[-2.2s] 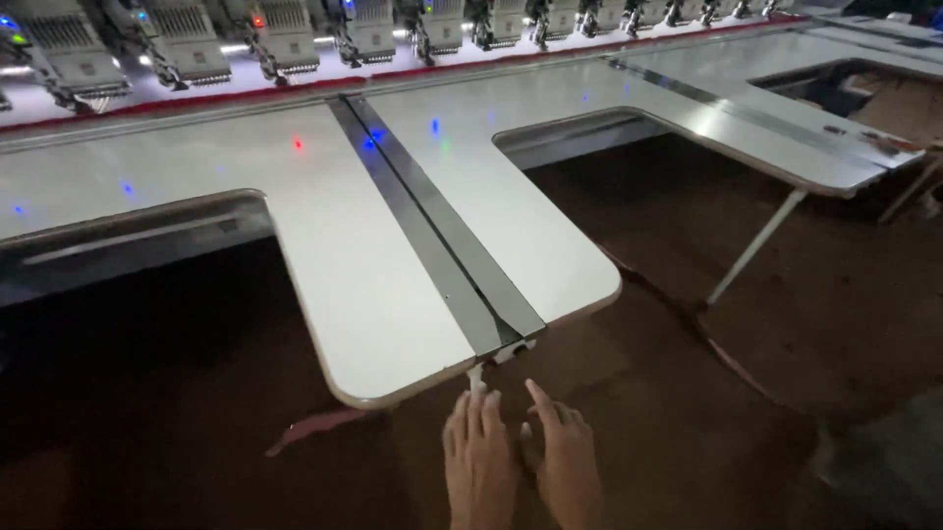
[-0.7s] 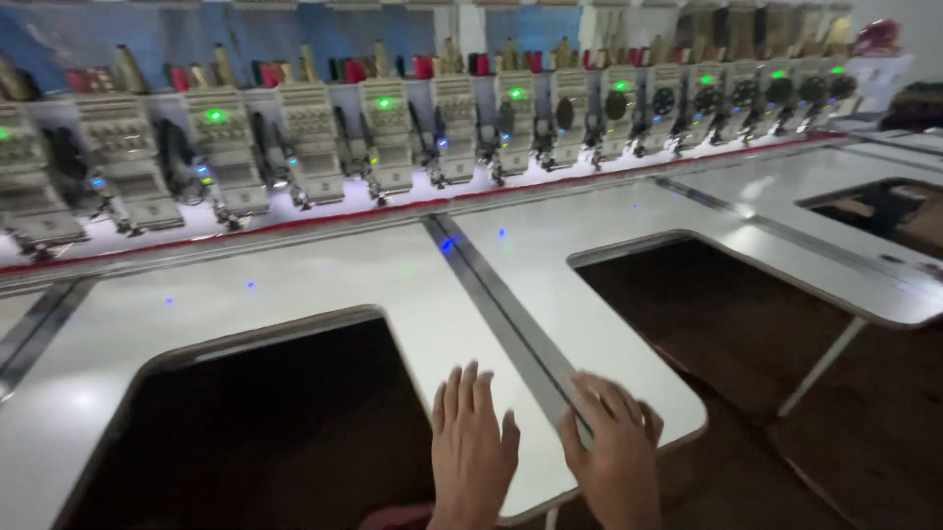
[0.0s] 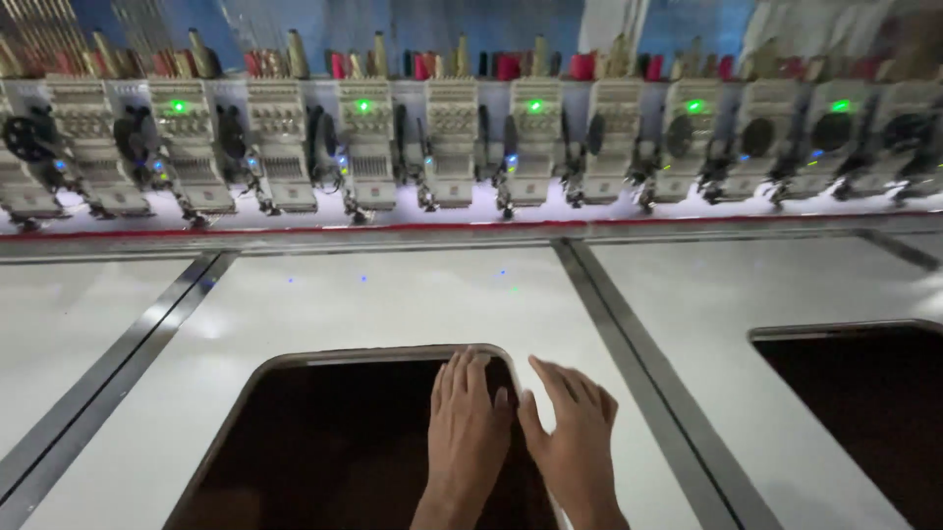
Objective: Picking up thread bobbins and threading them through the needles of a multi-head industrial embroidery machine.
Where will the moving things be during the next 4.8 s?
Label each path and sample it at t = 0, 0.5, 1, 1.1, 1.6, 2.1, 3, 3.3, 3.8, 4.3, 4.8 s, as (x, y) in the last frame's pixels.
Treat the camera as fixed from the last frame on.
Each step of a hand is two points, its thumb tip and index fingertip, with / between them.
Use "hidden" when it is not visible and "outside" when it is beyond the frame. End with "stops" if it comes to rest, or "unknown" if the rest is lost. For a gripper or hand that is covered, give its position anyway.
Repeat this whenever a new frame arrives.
thin gold sequin strip: hidden hidden hidden hidden hidden (509, 161) (495, 184) (490, 190) (489, 190) (490, 191) (482, 188)
left hand: (500, 391)/(485, 359) (433, 263)/(426, 250) (444, 210)/(441, 199) (451, 204)/(448, 195) (483, 180)/(486, 171) (512, 183)/(512, 181) (491, 207)/(491, 206) (486, 213)/(485, 212) (482, 212)/(481, 214) (482, 213)/(482, 219) (450, 226)/(443, 224)
right hand: (526, 396)/(528, 362) (444, 259)/(448, 242) (450, 206)/(453, 195) (456, 203)/(459, 192) (500, 159)/(501, 158) (511, 148)/(516, 147) (498, 220)/(495, 215) (494, 222)/(493, 219) (492, 227)/(492, 223) (493, 226)/(489, 226) (479, 231)/(485, 226)

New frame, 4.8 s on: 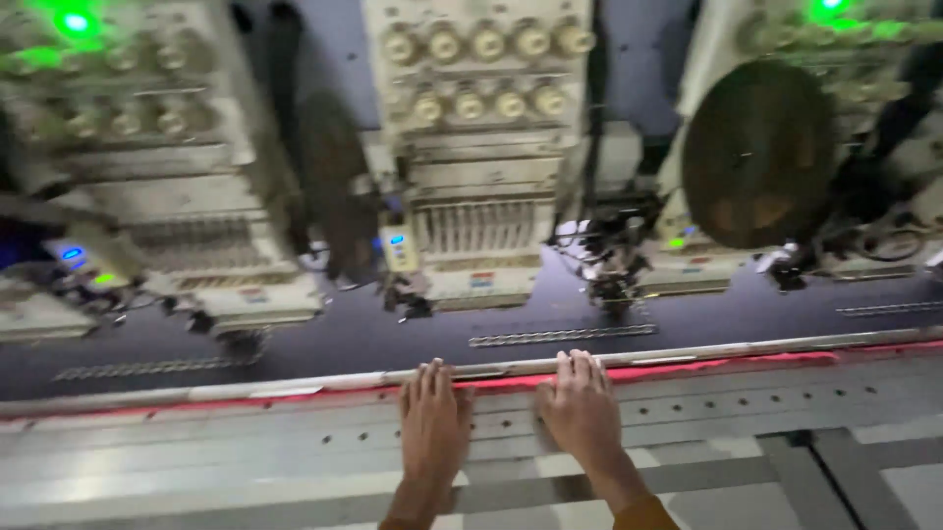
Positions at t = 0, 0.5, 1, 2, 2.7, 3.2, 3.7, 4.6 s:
thin gold sequin strip: hidden hidden (53, 330) (135, 342) (159, 351) hidden hidden hidden
left hand: (471, 388)/(449, 368) (206, 428)/(207, 431) (61, 331)/(73, 322) (116, 367)/(130, 362) (141, 359)/(140, 353) (199, 402)/(157, 400) (508, 402)/(510, 392) (690, 252)/(676, 235)
right hand: (550, 383)/(562, 354) (311, 425)/(306, 394) outside (79, 351)/(77, 332) (80, 284)/(76, 278) (268, 424)/(262, 409) (704, 376)/(697, 366) (705, 247)/(713, 256)

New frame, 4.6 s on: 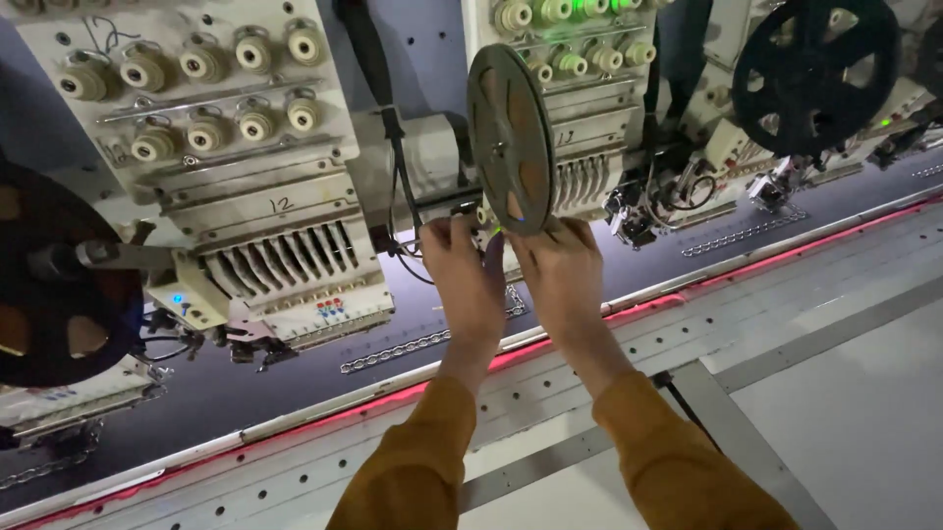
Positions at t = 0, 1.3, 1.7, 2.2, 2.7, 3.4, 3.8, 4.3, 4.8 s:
left hand: (501, 237)/(479, 224) (508, 234)/(481, 228) (506, 233)/(480, 230) (490, 233)/(478, 231) (496, 244)/(482, 234) (420, 438)/(407, 419) outside unknown
right hand: (505, 231)/(516, 239) (516, 234)/(528, 236) (515, 234)/(525, 242) (515, 232)/(524, 243) (516, 229)/(524, 246) (520, 468)/(523, 418) outside unknown

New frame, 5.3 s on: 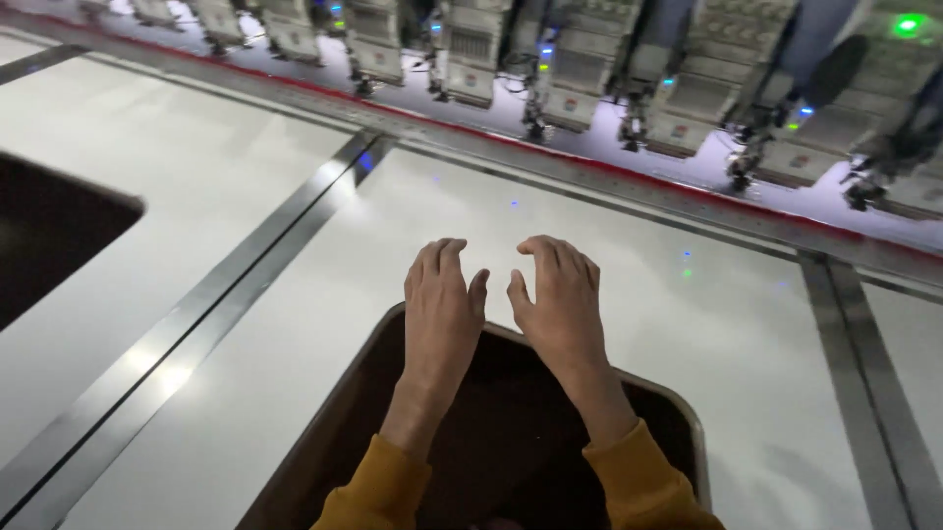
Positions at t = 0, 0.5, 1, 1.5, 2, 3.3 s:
left hand: (488, 273)/(463, 245) (106, 379)/(72, 345) (52, 528)/(31, 474) outside outside (686, 318)/(667, 291)
right hand: (516, 274)/(520, 251) (171, 353)/(173, 323) (158, 467)/(164, 432) outside/(450, 499) outside (706, 343)/(702, 322)

